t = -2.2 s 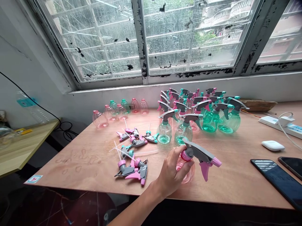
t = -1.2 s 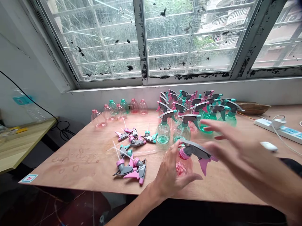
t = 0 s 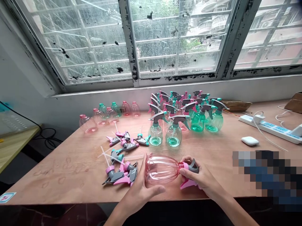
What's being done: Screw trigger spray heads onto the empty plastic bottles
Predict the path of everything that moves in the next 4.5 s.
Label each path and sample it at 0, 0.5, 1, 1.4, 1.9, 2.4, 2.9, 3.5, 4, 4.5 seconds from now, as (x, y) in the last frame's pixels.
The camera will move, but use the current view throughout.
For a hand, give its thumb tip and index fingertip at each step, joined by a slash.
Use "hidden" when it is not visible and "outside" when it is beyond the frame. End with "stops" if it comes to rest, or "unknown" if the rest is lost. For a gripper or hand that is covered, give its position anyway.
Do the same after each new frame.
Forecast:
left hand: (163, 184)/(147, 152) (165, 193)/(147, 153) (163, 191)/(147, 153) (162, 190)/(146, 153) stops

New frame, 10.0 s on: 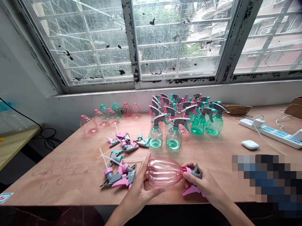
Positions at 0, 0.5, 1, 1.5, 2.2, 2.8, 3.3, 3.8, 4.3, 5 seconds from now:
left hand: (163, 187)/(148, 153) (159, 185)/(147, 155) (162, 192)/(148, 154) (162, 191)/(149, 155) (163, 190)/(149, 154) (160, 187)/(150, 155) (161, 187)/(150, 155) (160, 188)/(151, 156) (162, 196)/(150, 157) (160, 187)/(147, 154)

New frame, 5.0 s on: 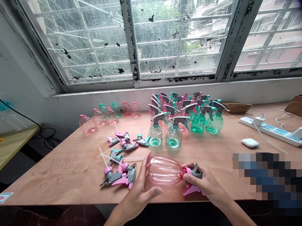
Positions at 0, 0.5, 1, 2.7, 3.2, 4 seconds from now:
clear pink plastic bottle: (166, 171) (165, 170) (166, 172) (195, 157) (189, 137) (189, 136)
pink and grey trigger spray head: (195, 176) (195, 176) (196, 176) (230, 152) (199, 121) (199, 121)
left hand: (160, 186)/(147, 153) (162, 188)/(149, 153) (162, 189)/(151, 155) (165, 196)/(158, 159) (165, 197)/(165, 166) (164, 198)/(164, 166)
right hand: (183, 174)/(183, 173) (183, 174)/(183, 173) (183, 174)/(185, 175) (224, 155)/(219, 151) (193, 121)/(207, 127) (173, 155)/(171, 148)

